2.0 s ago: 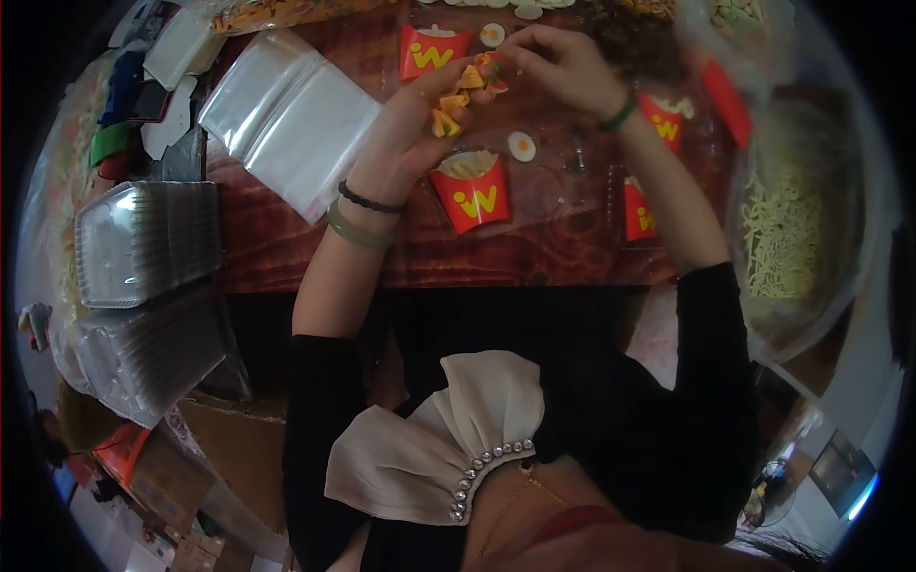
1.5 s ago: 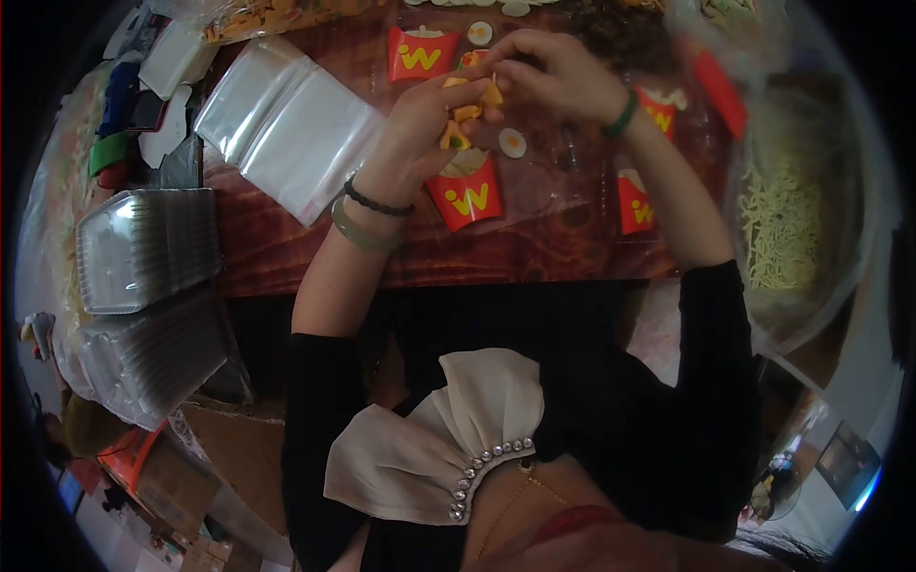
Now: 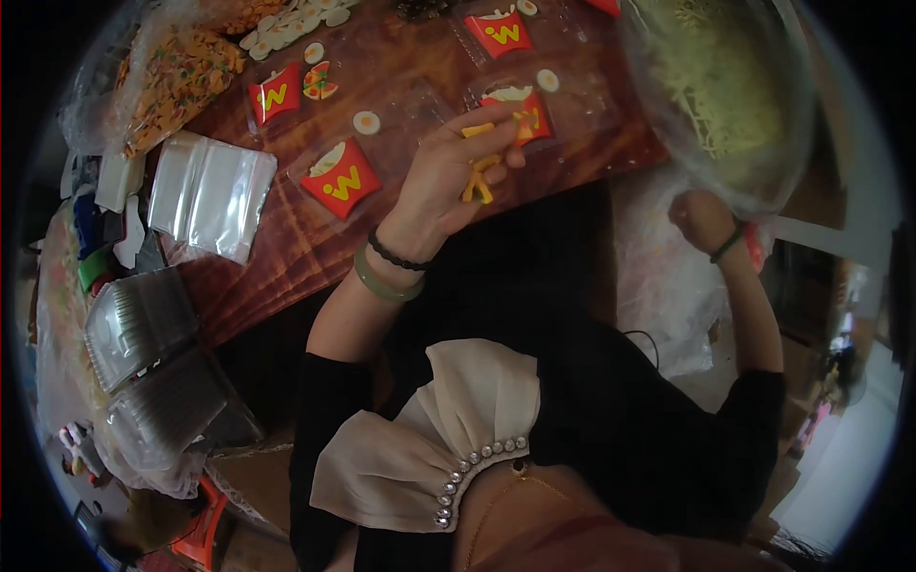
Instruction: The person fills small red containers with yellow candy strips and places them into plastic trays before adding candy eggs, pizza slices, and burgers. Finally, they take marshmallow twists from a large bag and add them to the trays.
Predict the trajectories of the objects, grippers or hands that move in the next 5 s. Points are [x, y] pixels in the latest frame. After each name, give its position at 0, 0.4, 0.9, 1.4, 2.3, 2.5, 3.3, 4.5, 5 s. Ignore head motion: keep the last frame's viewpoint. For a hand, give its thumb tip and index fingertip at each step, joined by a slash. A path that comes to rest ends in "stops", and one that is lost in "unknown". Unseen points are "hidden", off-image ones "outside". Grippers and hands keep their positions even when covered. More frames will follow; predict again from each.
handful of pizza slice candies: [479, 164] [443, 158] [287, 147] [284, 136] [303, 129] [303, 126] [296, 136] [386, 219] [381, 219]
pizza slice candy: hidden [492, 114] [329, 79] [334, 77] hidden hidden hidden hidden hidden
pizza slice candy: hidden hidden hidden hidden [270, 91] [285, 82] hidden [354, 157] [327, 165]
left hand: [507, 123]/[515, 107] [474, 115]/[480, 100] [261, 130]/[291, 99] [257, 115]/[293, 91] [297, 90]/[313, 80] [299, 89]/[315, 76] [270, 121]/[294, 96] [359, 197]/[373, 168] [346, 195]/[372, 167]
right hand: [672, 217]/[680, 215] [510, 100]/[493, 91] [336, 70]/[341, 65] [337, 65]/[333, 57] [314, 68]/[299, 64] [320, 61]/[314, 57] [309, 95]/[308, 85] [376, 145]/[382, 131] [381, 178]/[379, 168]

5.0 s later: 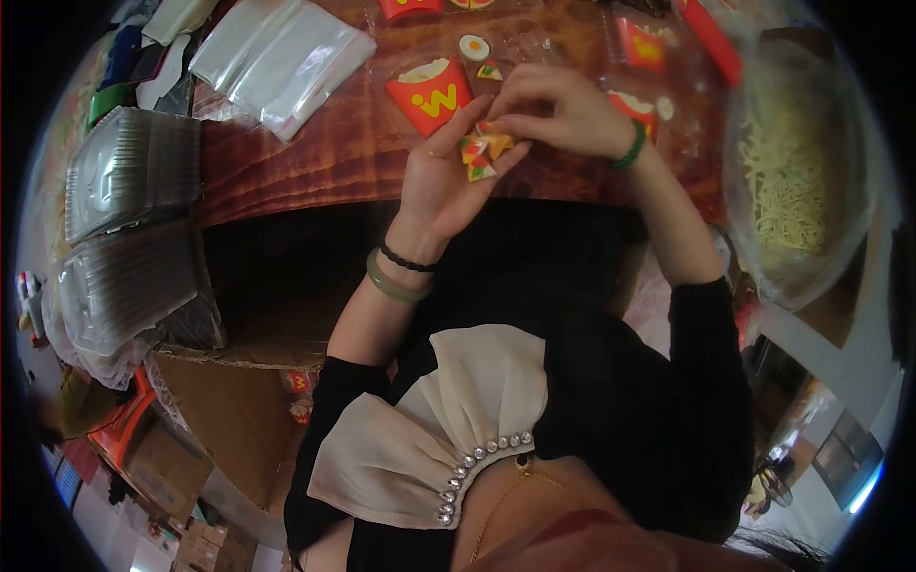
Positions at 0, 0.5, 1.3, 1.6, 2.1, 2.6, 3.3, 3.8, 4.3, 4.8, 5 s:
handful of pizza slice candies: [482, 153] [482, 163] [487, 169] [482, 167] [478, 154] [481, 158] [486, 158] [479, 147] [499, 144] [489, 153] [486, 152]
pizza slice candy: [485, 130] [484, 86] [481, 75] stops
pizza slice candy: hidden hidden [507, 124] [504, 100] [492, 92] stops
pizza slice candy: hidden hidden hidden hidden [488, 131] [495, 130] [520, 89] [507, 88] stops
pizza slice candy: hidden hidden hidden hidden hidden hidden hidden hidden [496, 127] [512, 96] [528, 69]
left hand: [460, 111]/[496, 98] [473, 120]/[503, 109] [492, 121]/[511, 118] [482, 127]/[505, 123] [469, 127]/[490, 110] [475, 123]/[496, 104] [497, 115]/[498, 99] [473, 108]/[493, 95] [476, 95]/[513, 85] [475, 98]/[509, 98] [470, 101]/[503, 98]
right hand: [506, 113]/[503, 103] [497, 76]/[495, 70] [522, 112]/[511, 114] [503, 94]/[498, 91] [501, 93]/[497, 84] [512, 118]/[503, 109] [537, 88]/[524, 78] [517, 80]/[507, 71] [520, 128]/[512, 114] [531, 105]/[523, 89] [534, 61]/[527, 53]

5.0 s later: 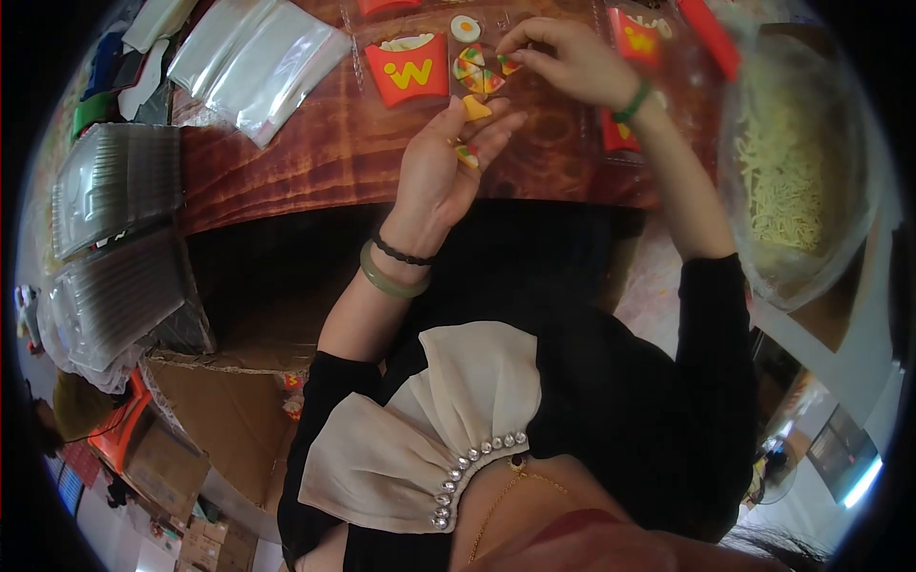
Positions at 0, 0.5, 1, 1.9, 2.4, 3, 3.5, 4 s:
pizza slice candy: [475, 109] [480, 97] [486, 50] hidden hidden hidden hidden hidden
left hand: [447, 100]/[484, 95] [461, 94]/[490, 86] [467, 91]/[482, 81] [570, 32]/[589, 36] unknown
right hand: [517, 55]/[509, 47] [501, 84]/[493, 73] [496, 50]/[495, 40] [658, 63]/[651, 55] [675, 47]/[677, 44] [677, 46]/[683, 48] stops

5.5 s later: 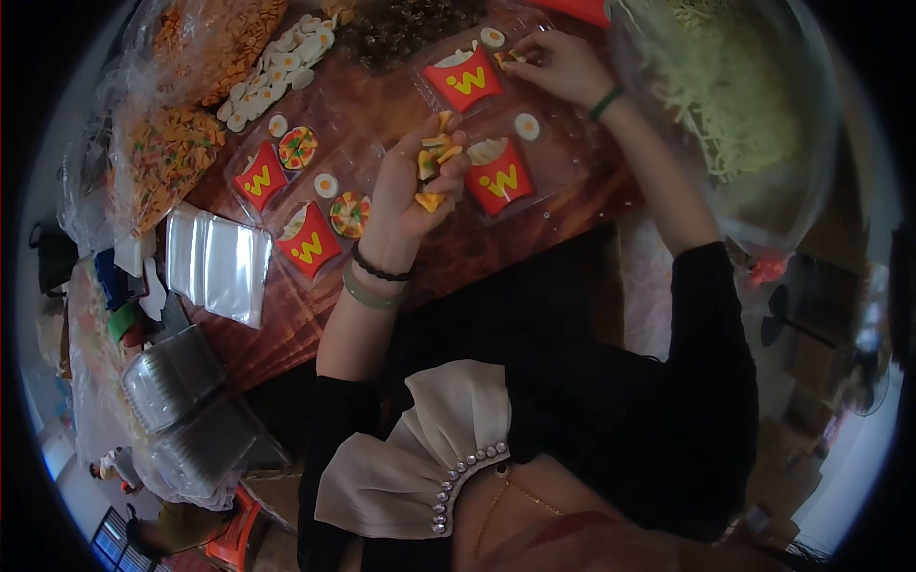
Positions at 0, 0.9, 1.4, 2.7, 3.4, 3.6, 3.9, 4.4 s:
handful of pizza slice candies: [434, 163] [458, 162] [452, 172] [457, 174] [477, 183] [472, 182] [473, 173] [485, 178]
pizza slice candy: [444, 120] [502, 63] [509, 59] [509, 59] hidden hidden hidden hidden
pizza slice candy: hidden [465, 111] [516, 71] [496, 77] [496, 77] hidden hidden hidden
pizza slice candy: hidden hidden hidden [476, 152] [526, 86] [515, 80] [509, 81] [503, 84]
pizza slice candy: hidden hidden hidden hidden hidden hidden [482, 145] [508, 126]
left hand: [430, 118]/[451, 120] [445, 113]/[476, 117] [447, 129]/[475, 123] [445, 132]/[479, 117] [475, 140]/[503, 131] [461, 141]/[499, 131] [459, 133]/[496, 120] [479, 132]/[511, 127]
right hand: [517, 60]/[518, 48] [505, 60]/[506, 49] [526, 67]/[522, 62] [503, 144]/[504, 131] [531, 79]/[525, 70] [519, 77]/[519, 68] [513, 81]/[515, 71] [520, 119]/[517, 113]

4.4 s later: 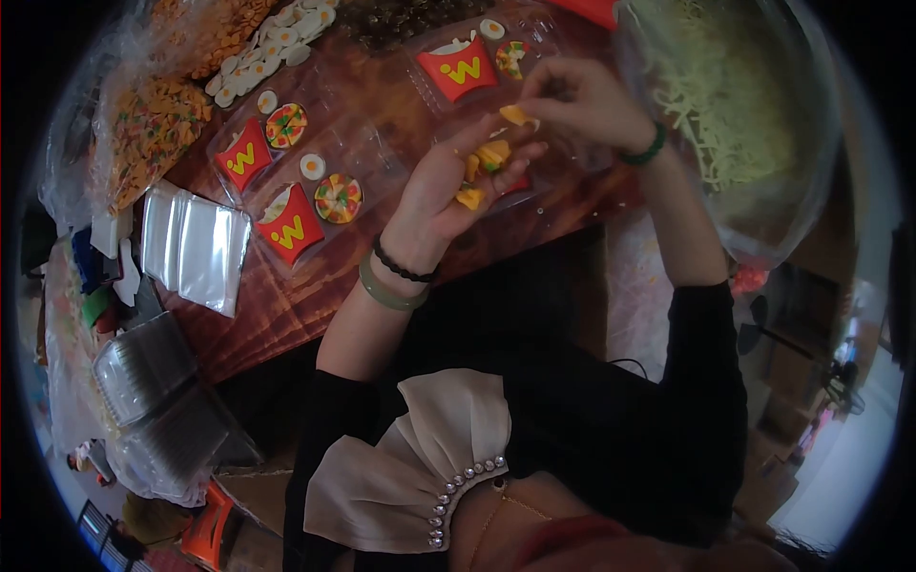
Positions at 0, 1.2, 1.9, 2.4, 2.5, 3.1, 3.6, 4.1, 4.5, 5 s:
handful of pizza slice candies: [484, 167] [498, 161] [502, 167] [515, 171] [517, 182] [496, 201] [484, 189] [504, 232] [500, 239] [500, 239]
pizza slice candy: [514, 114] [521, 72] [522, 74] [522, 74] [522, 74] [522, 74] hidden hidden hidden hidden
pizza slice candy: hidden hidden [523, 102] [544, 60] [534, 61] [530, 69] hidden hidden hidden hidden
pizza slice candy: hidden hidden hidden hidden hidden hidden [473, 162] [535, 152] [548, 147] [549, 153]
left hand: [483, 119]/[515, 117] [485, 112]/[528, 114] [504, 111]/[535, 110] [521, 115]/[547, 112] [522, 123]/[551, 123] [494, 148]/[529, 140] [454, 126]/[514, 124] [495, 175]/[541, 175] [492, 190]/[527, 183] [493, 191]/[527, 184]
right hand: [526, 109]/[523, 103] [519, 83]/[509, 77] [535, 107]/[524, 99] [544, 75]/[529, 65] [523, 58]/[509, 49] [487, 79]/[473, 69] [475, 110]/[460, 98] [550, 158]/[544, 147] [562, 153]/[558, 141] [556, 157]/[547, 134]

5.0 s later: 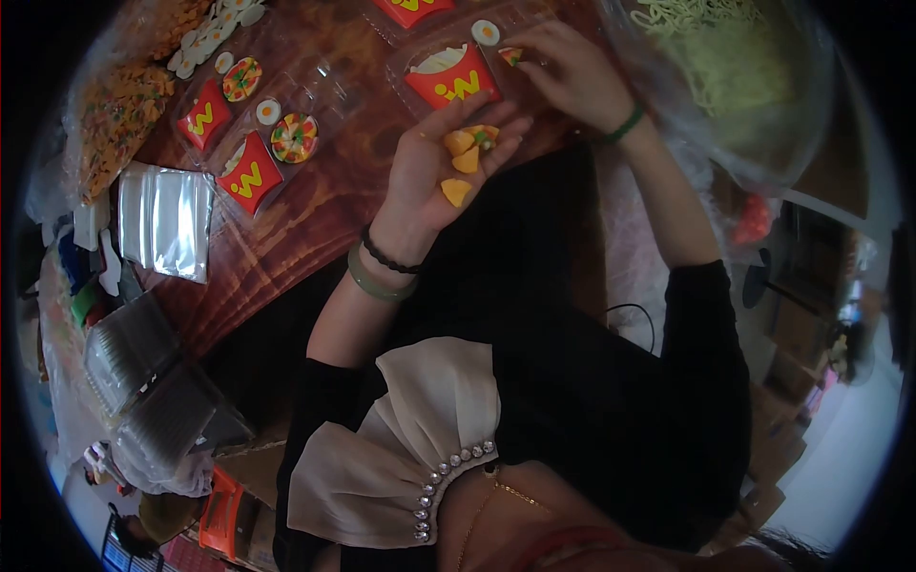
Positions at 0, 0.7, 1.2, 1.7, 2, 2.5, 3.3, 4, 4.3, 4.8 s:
handful of pizza slice candies: [467, 156] [474, 156] [477, 166] [474, 171] [473, 166] [479, 165] [484, 158] [491, 170] [496, 167] [498, 172]
pizza slice candy: hidden [500, 113] [504, 102] [514, 81] [498, 71] [496, 64] stops
pizza slice candy: hidden hidden hidden [498, 115] [495, 107] [501, 102] [502, 80] stops
pizza slice candy: hidden hidden hidden hidden hidden hidden [480, 138] [515, 112] [523, 106] [536, 106]
left hand: [452, 102]/[493, 96] [474, 103]/[501, 89] [479, 102]/[507, 100] [474, 110]/[498, 108] [474, 104]/[498, 102] [476, 105]/[501, 99] [464, 103]/[510, 98] [494, 105]/[518, 105] [493, 101]/[525, 106] [511, 102]/[532, 109]
right hand: [522, 64]/[508, 41] [520, 117]/[509, 102] [517, 99]/[500, 85] [526, 76]/[518, 65] [515, 68]/[505, 51] [518, 103]/[515, 93] [519, 100]/[509, 82] [532, 112]/[523, 100] [543, 109]/[531, 97] [553, 106]/[539, 100]

